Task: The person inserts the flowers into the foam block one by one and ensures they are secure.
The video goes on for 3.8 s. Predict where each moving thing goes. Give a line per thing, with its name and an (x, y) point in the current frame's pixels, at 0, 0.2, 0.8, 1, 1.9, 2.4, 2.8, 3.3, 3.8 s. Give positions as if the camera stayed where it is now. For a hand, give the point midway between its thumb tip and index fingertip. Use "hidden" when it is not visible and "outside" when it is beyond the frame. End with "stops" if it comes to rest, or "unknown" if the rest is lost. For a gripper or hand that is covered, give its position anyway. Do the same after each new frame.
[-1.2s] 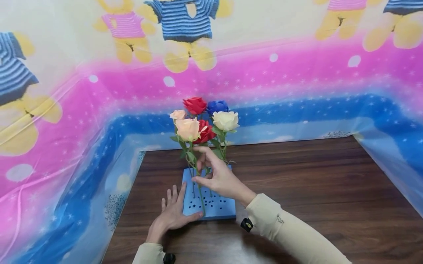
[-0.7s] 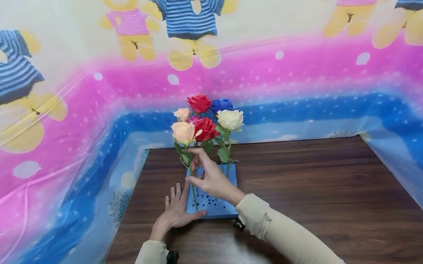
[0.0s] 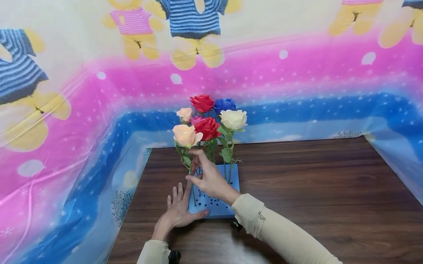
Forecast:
right hand: (183, 163) (184, 163) (185, 165) (186, 166) (189, 168) (201, 172) (221, 170) (248, 166) (269, 164)

